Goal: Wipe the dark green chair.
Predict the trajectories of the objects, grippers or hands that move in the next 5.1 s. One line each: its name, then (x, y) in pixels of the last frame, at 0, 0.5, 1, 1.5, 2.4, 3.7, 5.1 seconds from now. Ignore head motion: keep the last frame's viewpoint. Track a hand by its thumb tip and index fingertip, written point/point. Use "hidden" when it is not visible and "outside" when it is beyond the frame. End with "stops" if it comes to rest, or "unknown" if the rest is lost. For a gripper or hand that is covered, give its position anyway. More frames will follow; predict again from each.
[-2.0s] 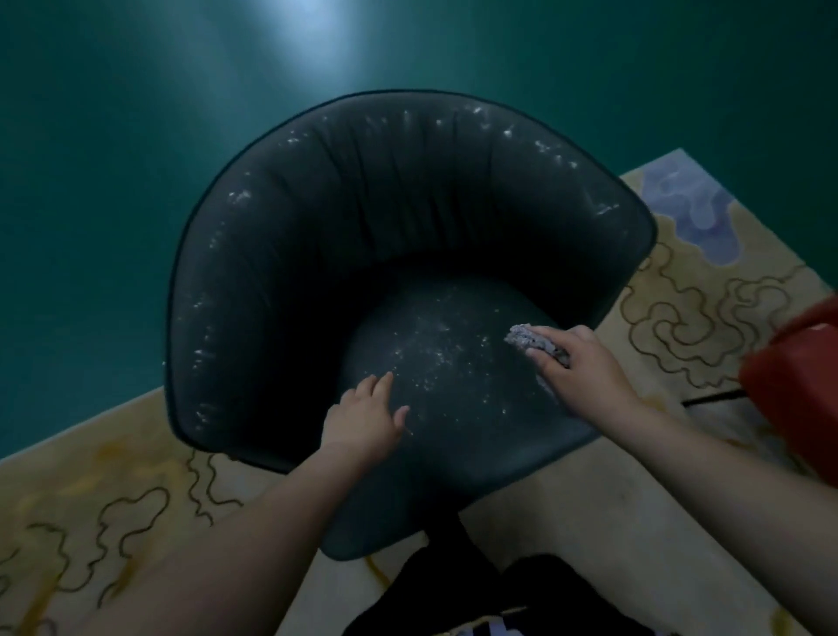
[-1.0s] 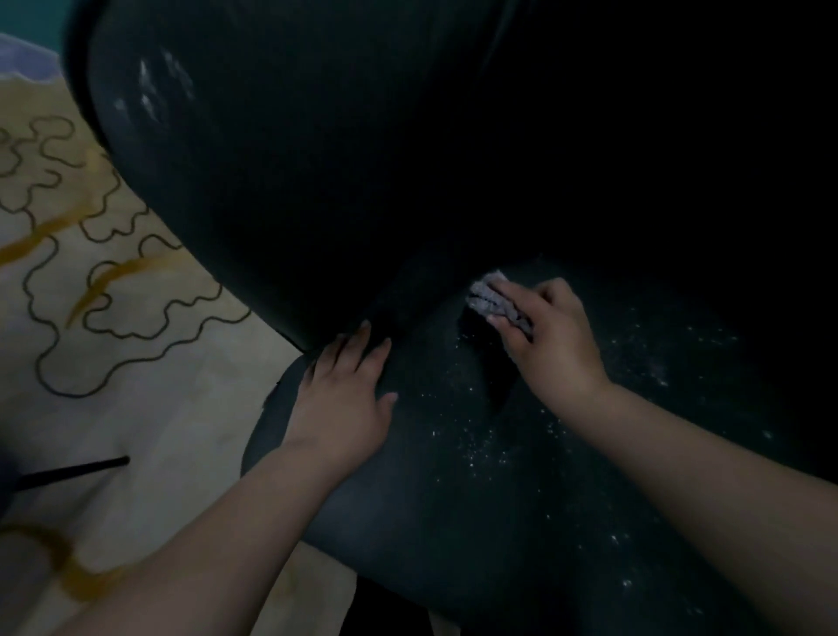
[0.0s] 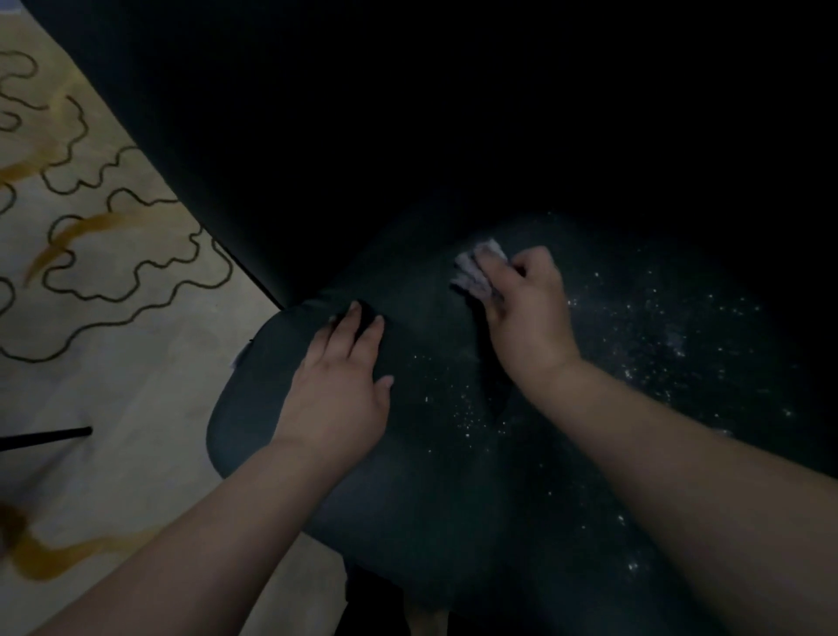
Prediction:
small gray cleaning cloth: (479, 270) (417, 331) (433, 380) (477, 395) (542, 375) (544, 264) (601, 206)
left hand: (390, 369)/(376, 304) (384, 401)/(366, 323) (386, 418)/(361, 336) (386, 431)/(363, 348) (426, 416)/(396, 337) (487, 301)/(466, 234) (570, 271)/(564, 205)
right hand: (465, 289)/(470, 283) (427, 348)/(408, 328) (430, 415)/(429, 369) (466, 416)/(473, 416) (533, 394)/(534, 377) (532, 279)/(543, 248) (605, 210)/(616, 186)

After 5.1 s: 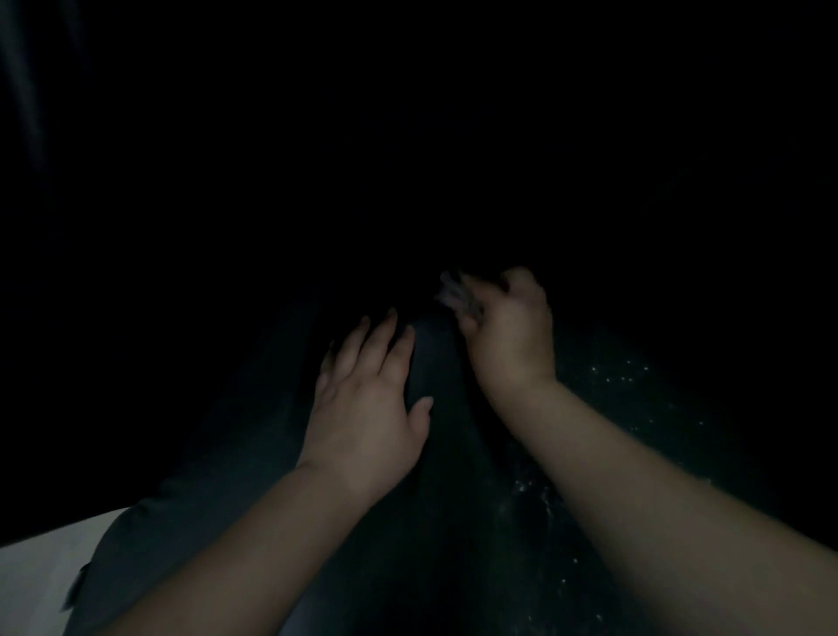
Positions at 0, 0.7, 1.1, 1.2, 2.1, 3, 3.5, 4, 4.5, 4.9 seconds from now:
small gray cleaning cloth: (458, 295) (536, 356) (565, 372) (533, 374) (529, 406) (542, 454) (564, 472) (517, 514) outside outside
left hand: (431, 390)/(408, 315) (448, 409)/(425, 331) (472, 419)/(452, 339) (478, 419)/(462, 340) (439, 456)/(436, 389) (430, 558)/(435, 475) (426, 601)/(428, 509) outside/(402, 564) outside/(407, 588) outside/(467, 614)
right hand: (462, 300)/(468, 270) (519, 359)/(527, 380) (550, 394)/(549, 365) (509, 398)/(518, 399) (540, 429)/(524, 394) (551, 467)/(546, 437) (565, 478)/(584, 477) (512, 538)/(500, 495) outside outside

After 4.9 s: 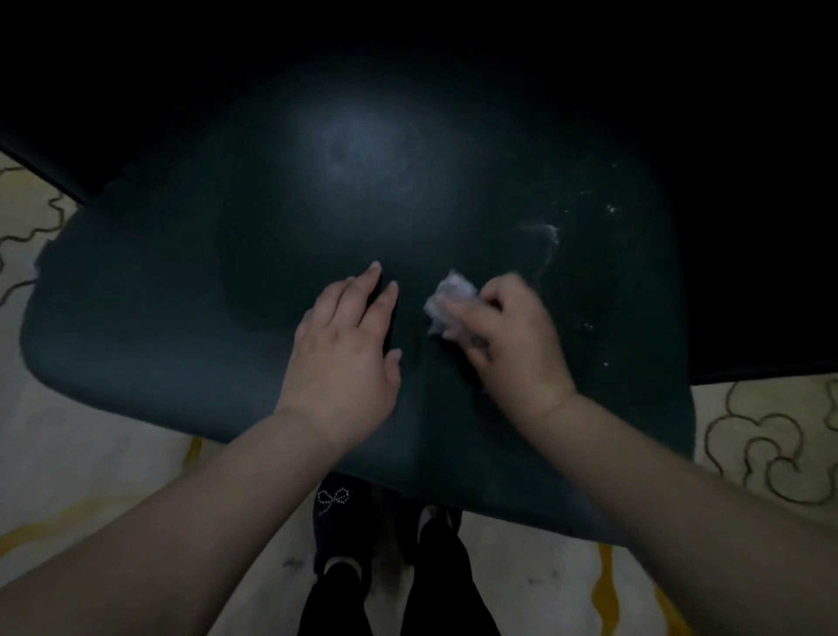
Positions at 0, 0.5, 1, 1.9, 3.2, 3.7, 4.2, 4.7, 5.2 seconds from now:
small gray cleaning cloth: (452, 304) (467, 372) (525, 374) (612, 354) (506, 238) (610, 198) (574, 158) (509, 198) (499, 247)
left hand: (396, 352)/(386, 283) (410, 363)/(407, 293) (425, 370)/(425, 301) (467, 360)/(467, 293) (455, 239)/(466, 194) (475, 207)/(476, 156) (479, 201)/(483, 150) (447, 201)/(464, 161) (398, 237)/(416, 199)
right hand: (451, 323)/(463, 316) (465, 393)/(455, 366) (525, 392)/(519, 362) (593, 368)/(597, 343) (502, 256)/(499, 222) (600, 204)/(610, 188) (569, 166)/(573, 164) (513, 217)/(515, 192) (499, 266)/(495, 263)

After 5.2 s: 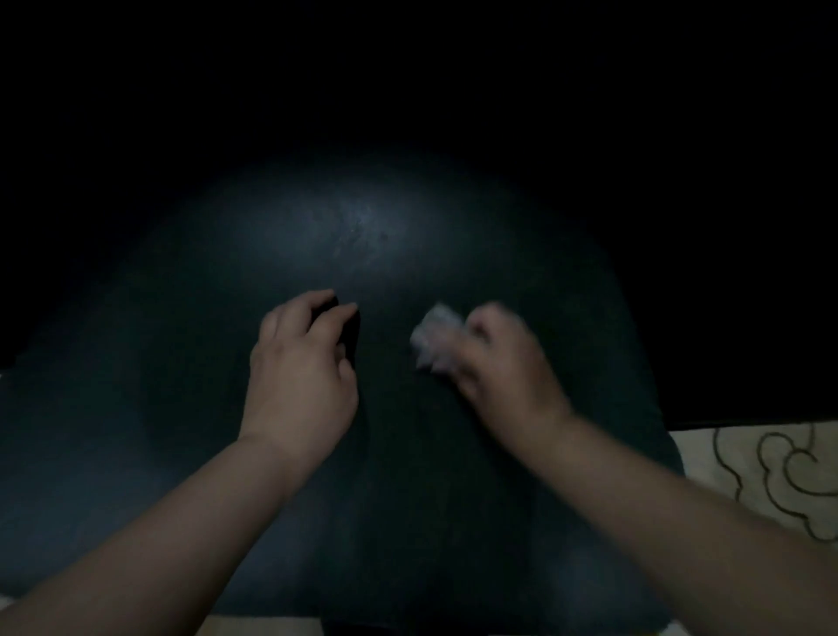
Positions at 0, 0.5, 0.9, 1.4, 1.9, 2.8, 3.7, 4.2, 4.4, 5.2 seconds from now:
small gray cleaning cloth: (439, 338) (453, 374) (370, 426) (416, 393) (461, 403) hidden hidden hidden hidden hidden
left hand: (329, 352)/(343, 307) (299, 436)/(313, 384) (282, 473)/(287, 412) (270, 478)/(268, 419) (156, 540)/(131, 435) unknown
right hand: (442, 357)/(437, 357) (458, 381)/(458, 388) (376, 453)/(364, 416) (407, 399)/(410, 402) (454, 428)/(463, 389) unknown

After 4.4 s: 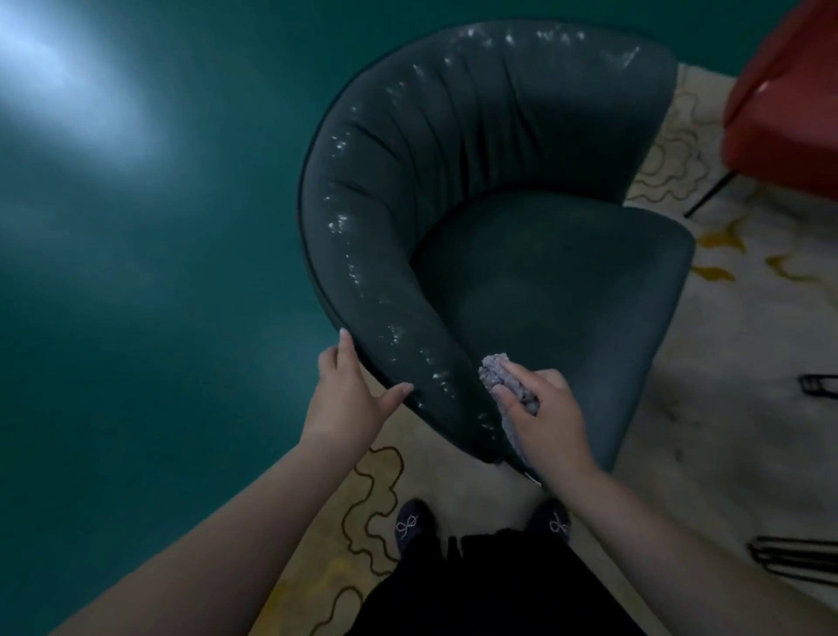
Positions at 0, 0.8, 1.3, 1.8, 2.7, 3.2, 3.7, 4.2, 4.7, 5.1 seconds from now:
small gray cleaning cloth: (507, 384) (466, 369) (450, 346) (416, 391) (440, 402) (422, 385) (391, 338) (367, 291) (355, 275) (337, 246)
left hand: (410, 380)/(341, 322) (395, 377)/(339, 310) (400, 375)/(337, 310) (383, 373)/(336, 309) (381, 369)/(332, 308) (376, 364)/(333, 303) (376, 362)/(322, 300) (381, 356)/(323, 296) (339, 307)/(296, 270) (320, 281)/(289, 246)
right hand: (496, 386)/(498, 360) (456, 374)/(460, 344) (443, 343)/(447, 320) (411, 403)/(405, 370) (438, 416)/(429, 386) (415, 398)/(407, 368) (391, 349)/(374, 324) (370, 302)/(351, 279) (360, 289)/(339, 265) (342, 259)/(323, 236)

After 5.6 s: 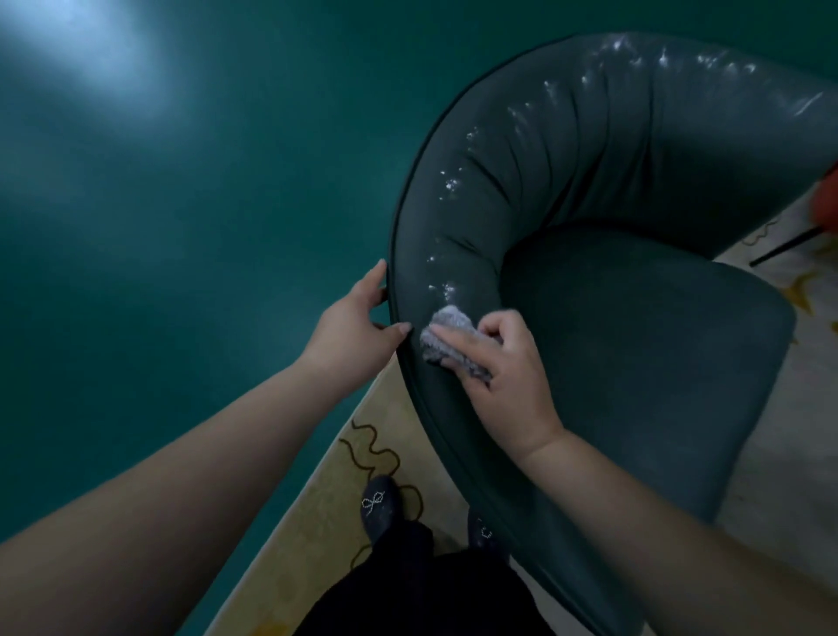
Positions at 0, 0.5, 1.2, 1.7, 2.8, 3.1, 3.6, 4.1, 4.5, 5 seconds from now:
small gray cleaning cloth: (453, 341) (434, 274) (434, 259) (429, 215) (448, 162) (462, 176) (479, 122) (513, 100) (538, 84) (538, 103)
left hand: (406, 322)/(380, 252) (403, 326)/(382, 253) (394, 294)/(384, 227) (397, 253)/(403, 187) (415, 187)/(429, 129) (419, 174)/(435, 112) (426, 170)/(449, 97) (457, 116)/(487, 63) (473, 95)/(501, 49) (528, 60)/(543, 37)
right hand: (452, 359)/(438, 323) (436, 288)/(422, 255) (434, 274)/(419, 239) (429, 232)/(421, 196) (444, 177)/(438, 140) (451, 195)/(449, 154) (476, 134)/(478, 94) (505, 109)/(520, 77) (531, 91)/(546, 60) (527, 114)/(545, 81)

